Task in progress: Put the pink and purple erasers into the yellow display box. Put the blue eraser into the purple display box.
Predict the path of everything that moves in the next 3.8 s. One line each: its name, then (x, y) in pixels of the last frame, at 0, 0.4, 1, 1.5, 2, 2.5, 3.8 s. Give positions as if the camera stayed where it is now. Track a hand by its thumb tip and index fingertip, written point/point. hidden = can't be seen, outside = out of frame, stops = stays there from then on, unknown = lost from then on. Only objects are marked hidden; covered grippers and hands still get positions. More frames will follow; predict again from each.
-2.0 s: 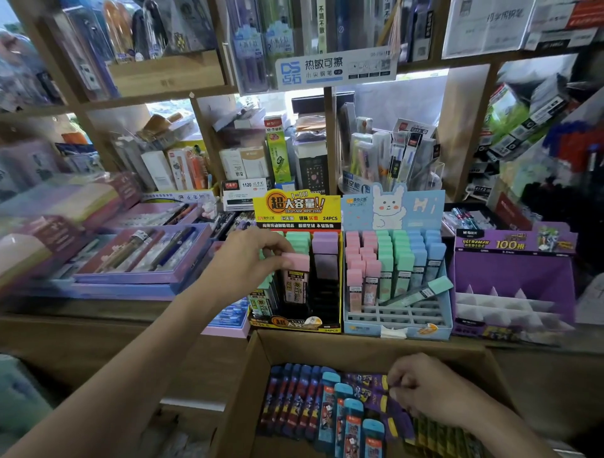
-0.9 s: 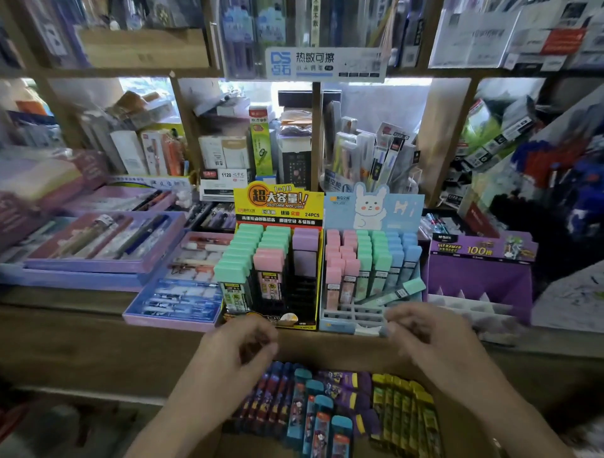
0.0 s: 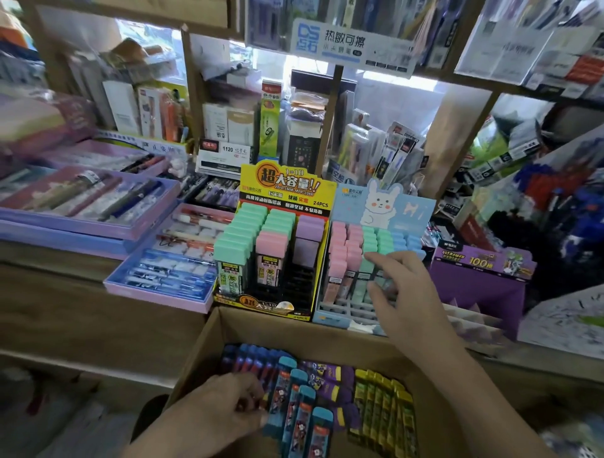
blue cartoon eraser: (319, 434) (319, 434) (317, 456) (300, 427) (296, 420) (298, 423) hidden
blue cartoon eraser: (301, 421) (301, 421) (301, 421) (291, 403) (289, 410) (292, 413) hidden
blue cartoon eraser: (293, 404) (293, 404) (293, 404) (282, 394) (284, 398) (288, 398) hidden
left hand: (277, 413)/(272, 399) (274, 420)/(272, 401) (284, 432)/(292, 384) (294, 428)/(294, 393) (289, 424)/(286, 417) (305, 437)/(296, 412) unknown
right hand: (370, 282)/(365, 251) (380, 290)/(377, 255) outside/(308, 455) (298, 446)/(301, 426) (298, 421)/(303, 404) (298, 427)/(298, 408) unknown

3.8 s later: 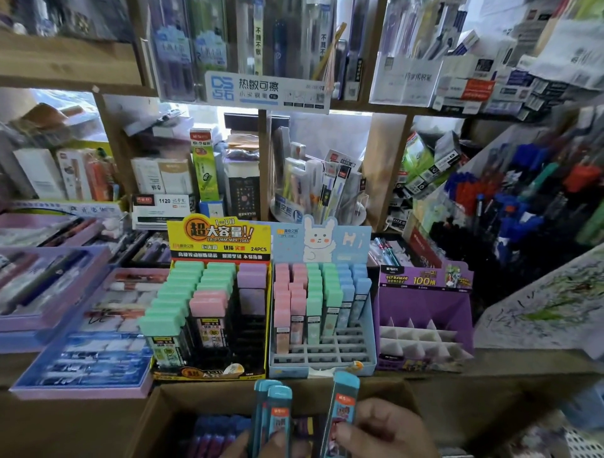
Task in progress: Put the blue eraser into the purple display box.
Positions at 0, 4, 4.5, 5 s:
blue cartoon eraser: hidden (417, 317) (393, 315) (389, 315)

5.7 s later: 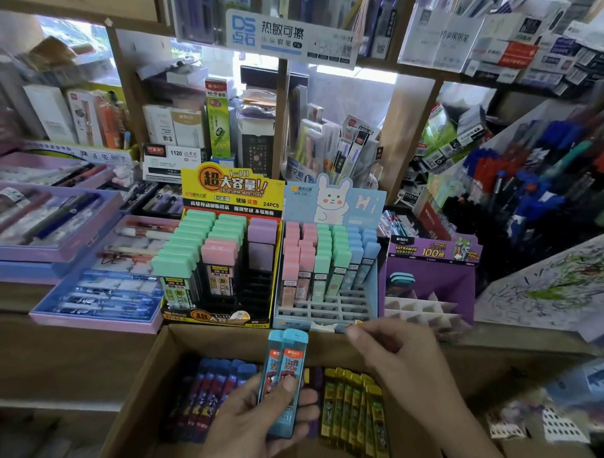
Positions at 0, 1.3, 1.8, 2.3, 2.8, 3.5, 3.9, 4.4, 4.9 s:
blue cartoon eraser: (288, 382) (422, 274) (401, 283) stops
blue cartoon eraser: (272, 370) (272, 383) (272, 384) (273, 385) (287, 389) (393, 320) (419, 283) (413, 280) (396, 290)
left hand: (300, 394)/(304, 381) (288, 383)/(300, 396) unknown
right hand: (347, 331)/(345, 340) (424, 281)/(422, 283) (403, 288)/(403, 298) (404, 288)/(406, 290) (308, 359)/(303, 355) (409, 316)/(404, 316) (435, 278)/(434, 275) (428, 274)/(427, 271) (406, 288)/(410, 278)

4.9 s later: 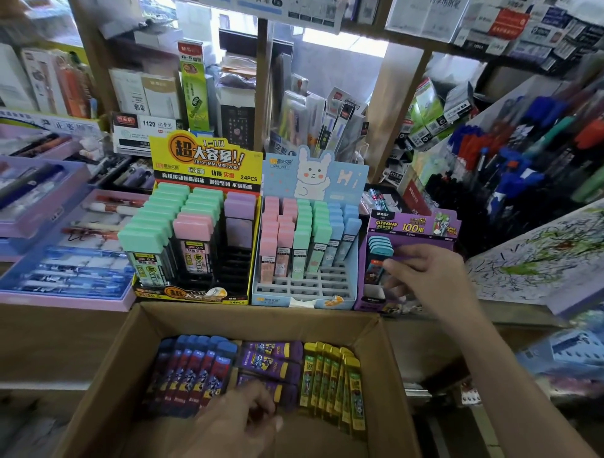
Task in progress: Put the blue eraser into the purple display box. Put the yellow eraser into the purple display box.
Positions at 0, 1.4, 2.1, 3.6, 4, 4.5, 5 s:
yellow cartoon eraser: (356, 395) (341, 395) (336, 397) (320, 392) (314, 379) (308, 357) (415, 287)
yellow cartoon eraser: hidden (335, 390) (331, 390) (312, 386) (301, 376) (289, 352) (285, 357)
bunch of yellow erasers: (323, 379) (321, 386) (316, 385) (301, 384) (288, 375) (263, 354) (259, 355)
left hand: (289, 410)/(273, 403) (310, 409)/(312, 377) (308, 398)/(316, 375) (311, 380)/(306, 369) (316, 384)/(316, 360) (296, 361)/(293, 338) (291, 361)/(294, 347)
right hand: (386, 264)/(391, 254) (349, 402)/(339, 364) (343, 418)/(334, 380) (320, 390)/(318, 366) (311, 368)/(308, 350) (312, 341)/(312, 344) (420, 293)/(420, 286)

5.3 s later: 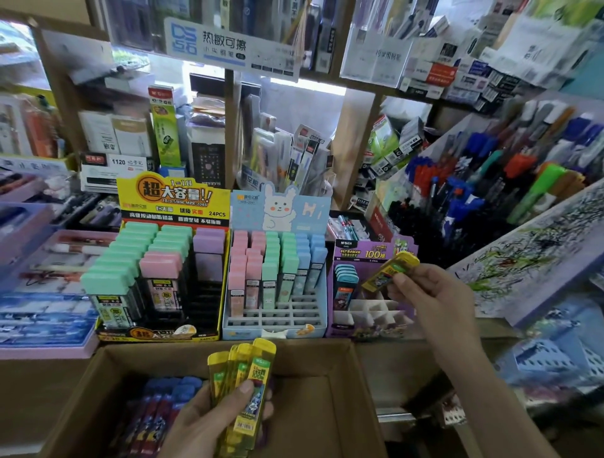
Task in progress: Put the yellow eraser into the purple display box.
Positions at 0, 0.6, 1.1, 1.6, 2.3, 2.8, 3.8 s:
yellow cartoon eraser: (390, 272) (363, 278) stops
yellow cartoon eraser: (254, 387) (254, 388) (258, 389) (260, 391) (268, 392) (380, 296) (364, 282)
yellow cartoon eraser: (241, 389) (241, 388) (245, 391) (247, 395) (248, 403) (247, 408) (249, 408)
left hand: (258, 394)/(265, 386) (258, 391)/(263, 385) (261, 393)/(268, 388) (261, 395)/(270, 393) (255, 387)/(270, 381) (253, 389)/(273, 401) (257, 396)/(274, 403)
right hand: (398, 279)/(397, 275) (371, 288)/(365, 289) (370, 285)/(368, 297) (372, 285)/(373, 290) (281, 365)/(283, 375) (394, 295)/(391, 292) (369, 285)/(372, 285)

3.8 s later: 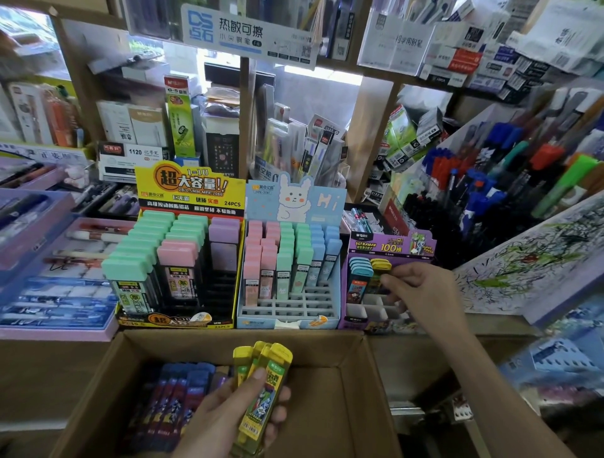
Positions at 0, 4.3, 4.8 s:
yellow cartoon eraser: (263, 395) (379, 277) (377, 280)
yellow cartoon eraser: (258, 382) (255, 409) (268, 406)
left hand: (272, 383)/(288, 391) (268, 374)/(283, 405) (274, 389)/(287, 392)
right hand: (384, 278)/(387, 278) (386, 280)/(384, 292) (288, 367)/(289, 375)

